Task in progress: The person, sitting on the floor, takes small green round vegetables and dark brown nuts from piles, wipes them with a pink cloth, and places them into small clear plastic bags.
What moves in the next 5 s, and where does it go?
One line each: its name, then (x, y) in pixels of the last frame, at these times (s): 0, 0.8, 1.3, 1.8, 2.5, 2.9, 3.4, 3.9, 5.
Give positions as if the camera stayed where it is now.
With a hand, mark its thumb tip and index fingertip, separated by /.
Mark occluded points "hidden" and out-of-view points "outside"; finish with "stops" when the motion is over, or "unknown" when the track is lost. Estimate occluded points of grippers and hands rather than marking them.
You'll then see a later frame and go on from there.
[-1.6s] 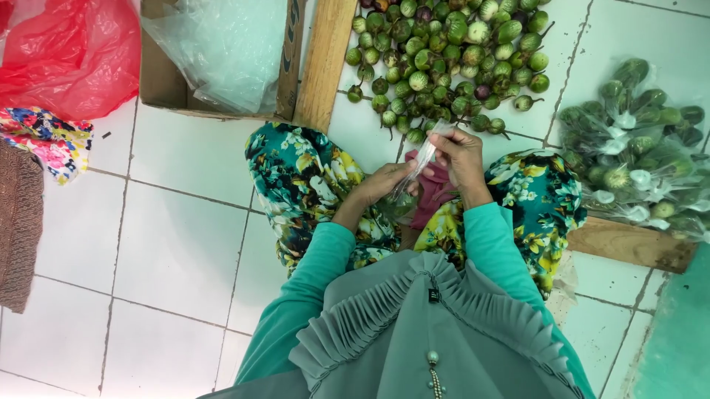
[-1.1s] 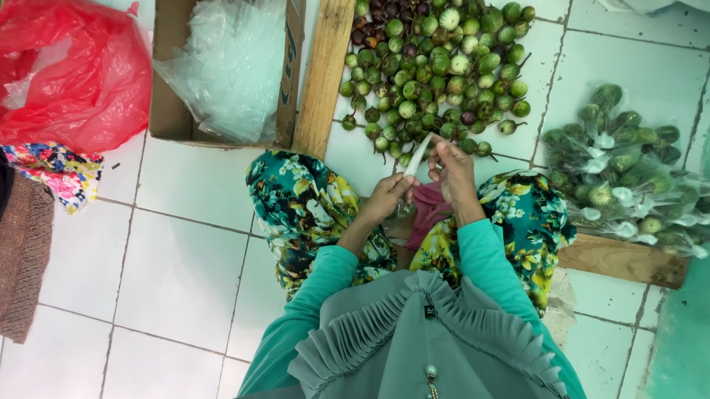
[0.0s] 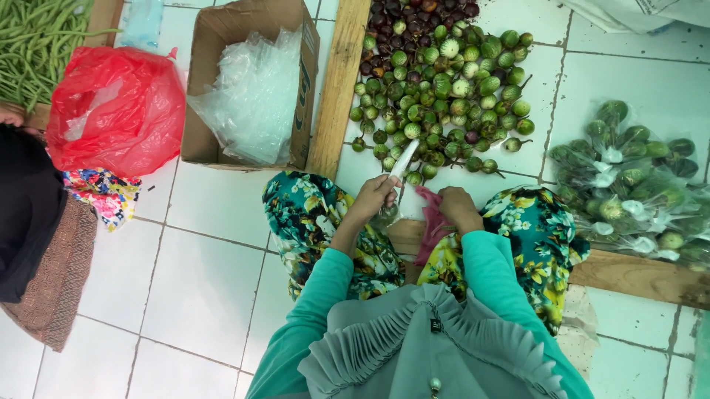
small clear plastic bag of green vegetables: (387, 205) (373, 206) (405, 208) (398, 201) (405, 202) (406, 199) (404, 202) (424, 199) (696, 208)
left hand: (396, 178)/(401, 189) (404, 198)/(400, 206) (411, 201)/(420, 176) (400, 183)/(401, 180) (407, 192)/(402, 192) (399, 188)/(398, 187) (399, 196)/(401, 190) (417, 200)/(425, 176) (669, 219)/(707, 199)
right hand: (444, 201)/(438, 202) (404, 202)/(404, 195) (417, 180)/(415, 186) (408, 191)/(405, 185) (409, 189)/(409, 186) (408, 192)/(405, 166) (401, 195)/(400, 186) (428, 179)/(430, 175) (706, 205)/(704, 192)

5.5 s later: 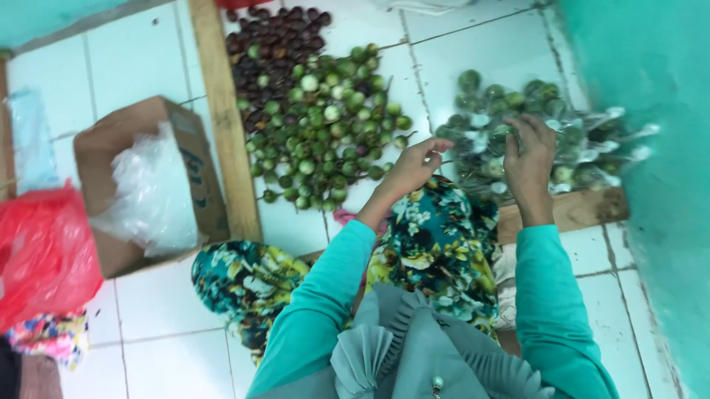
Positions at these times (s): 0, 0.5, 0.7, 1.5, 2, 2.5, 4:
pink cloth: (357, 221) (363, 232) (358, 238) (333, 247) (339, 246) (356, 250) (357, 181)
small clear plastic bag: hidden hidden hidden hidden (171, 147) (256, 209) (267, 211)
left hand: (438, 158)/(450, 145) (357, 261)/(359, 255) (360, 257)/(363, 250) (179, 186)/(177, 183) (178, 208)/(169, 189) (238, 232)/(239, 238) (343, 215)/(344, 194)
right hand: (513, 140)/(505, 124) (368, 244)/(367, 242) (366, 243)/(359, 244) (328, 223)/(330, 220) (328, 236)/(338, 219) (363, 226)/(355, 229) (358, 193)/(363, 168)

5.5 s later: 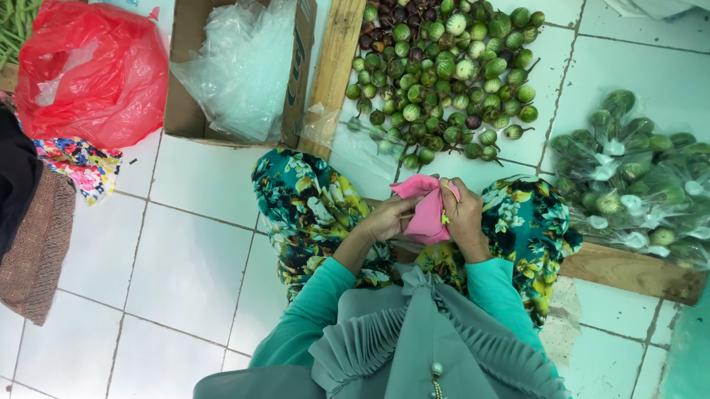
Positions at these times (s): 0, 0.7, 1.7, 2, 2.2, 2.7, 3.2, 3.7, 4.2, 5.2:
pink cloth: (426, 206) (404, 211) (425, 220) (410, 212) stops
small clear plastic bag: (355, 139) (355, 139) (355, 139) (355, 139) (355, 139) (356, 147) (402, 185) (390, 200) (386, 182) (338, 151)
green round vegetable: hidden (403, 187) (373, 192) (398, 194) (408, 188) (422, 177) (406, 202) (401, 188) (379, 181) hidden
left hand: (424, 199)/(434, 189) (401, 187)/(409, 183) (356, 170)/(363, 164) (386, 173)/(387, 162) (402, 167)/(384, 150) (381, 173)/(379, 172) (401, 193)/(391, 161) (389, 188)/(383, 158) (365, 176)/(367, 151) (327, 131)/(327, 116)
right hand: (443, 183)/(444, 194) (401, 201)/(412, 183) (431, 202)/(444, 181) (408, 185)/(404, 187) (419, 179)/(417, 182) (444, 170)/(436, 172) (435, 193)/(421, 193) (406, 195)/(406, 193) (389, 193)/(383, 185) (419, 210)/(408, 207)

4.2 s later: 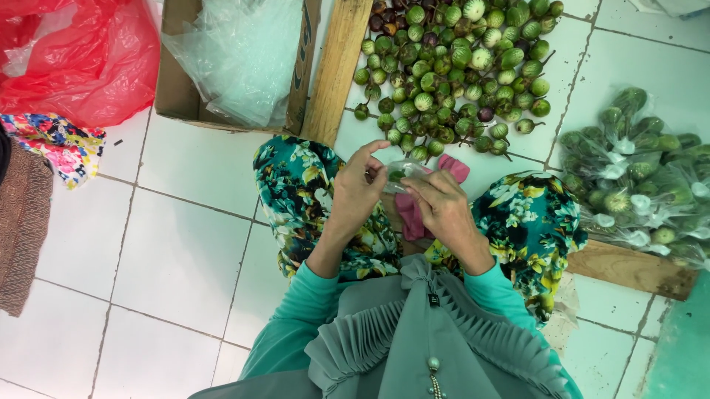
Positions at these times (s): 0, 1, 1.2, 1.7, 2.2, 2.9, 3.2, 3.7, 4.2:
pink cloth: (417, 208) (416, 211) (431, 213) (443, 210) (437, 187) (467, 178) (451, 179) (493, 168) (434, 191)
small clear plastic bag: (404, 177) (355, 143) (348, 143) stops
green round vegetable: hidden hidden hidden hidden hidden (454, 163) (446, 160) (433, 154) (407, 165)
left hand: (382, 170)/(386, 143) (346, 121)/(348, 104) (401, 140)/(410, 128) (383, 123)/(380, 112) (438, 161)/(439, 147) (451, 167)/(451, 140) (459, 186)/(447, 139) (441, 162)/(428, 141) (416, 166)/(402, 157)
right hand: (409, 189)/(403, 180) (429, 205)/(417, 201) (445, 201)/(431, 198) (458, 202)/(447, 194) (438, 186)/(449, 143) (492, 164)/(489, 153) (447, 168)/(456, 149) (498, 162)/(499, 154) (439, 180)/(439, 157)

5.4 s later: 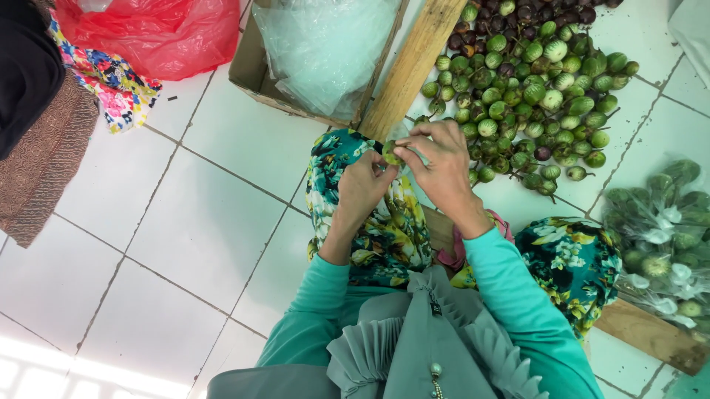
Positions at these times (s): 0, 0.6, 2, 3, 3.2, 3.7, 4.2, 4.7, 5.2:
pink cloth: (472, 242) (472, 242) (537, 230) (564, 208) (509, 195) (503, 225) (482, 231) stops
small clear plastic bag: (383, 164) (418, 159) (411, 169) (411, 169) (411, 169) (411, 169) (411, 169) (411, 169) (431, 166)
pale green round vegetable: hidden hidden hidden (490, 193) (483, 189) (466, 179) (486, 197) (490, 205) (477, 194)
left hand: (395, 166)/(384, 168) (411, 152)/(409, 154) (477, 186)/(482, 168) (489, 187)/(492, 176) (486, 193)/(484, 179) (466, 168)/(472, 163) (477, 185)/(493, 178) (443, 207)/(448, 184) (439, 172)/(444, 150)
right hand: (399, 146)/(399, 143) (442, 148)/(442, 150) (559, 225)/(566, 197) (593, 204)/(618, 180) (494, 209)/(508, 180) (507, 198)/(511, 190) (501, 211)/(507, 200) (506, 211)/(505, 206) (491, 199)/(491, 194)

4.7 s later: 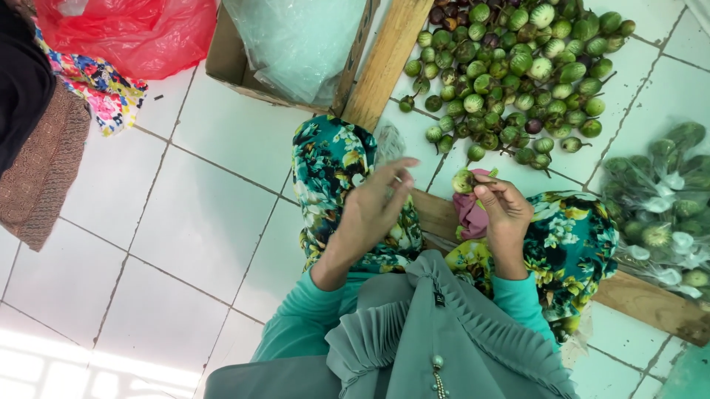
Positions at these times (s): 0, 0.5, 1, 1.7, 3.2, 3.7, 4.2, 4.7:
small clear plastic bag: (387, 147) (409, 146) (419, 148) (421, 140) (461, 157) (472, 185) (472, 199) (473, 217)
pale green round vegetable: (464, 182) (446, 171) (431, 148) hidden (465, 213) (452, 229) (441, 238) (445, 245)
left hand: (410, 186)/(414, 162) (413, 151)/(416, 129) (405, 154)/(411, 119) (404, 134)/(408, 100) (491, 205)/(503, 183) (478, 220)/(486, 220) (466, 231)/(467, 241) (474, 239)/(471, 245)
right hand: (479, 187)/(479, 182) (459, 175)/(460, 170) (434, 144)/(438, 142) (415, 163)/(419, 136) (487, 169)/(498, 131) (554, 144)/(556, 128) (559, 188)/(549, 177) (515, 186)/(513, 190)

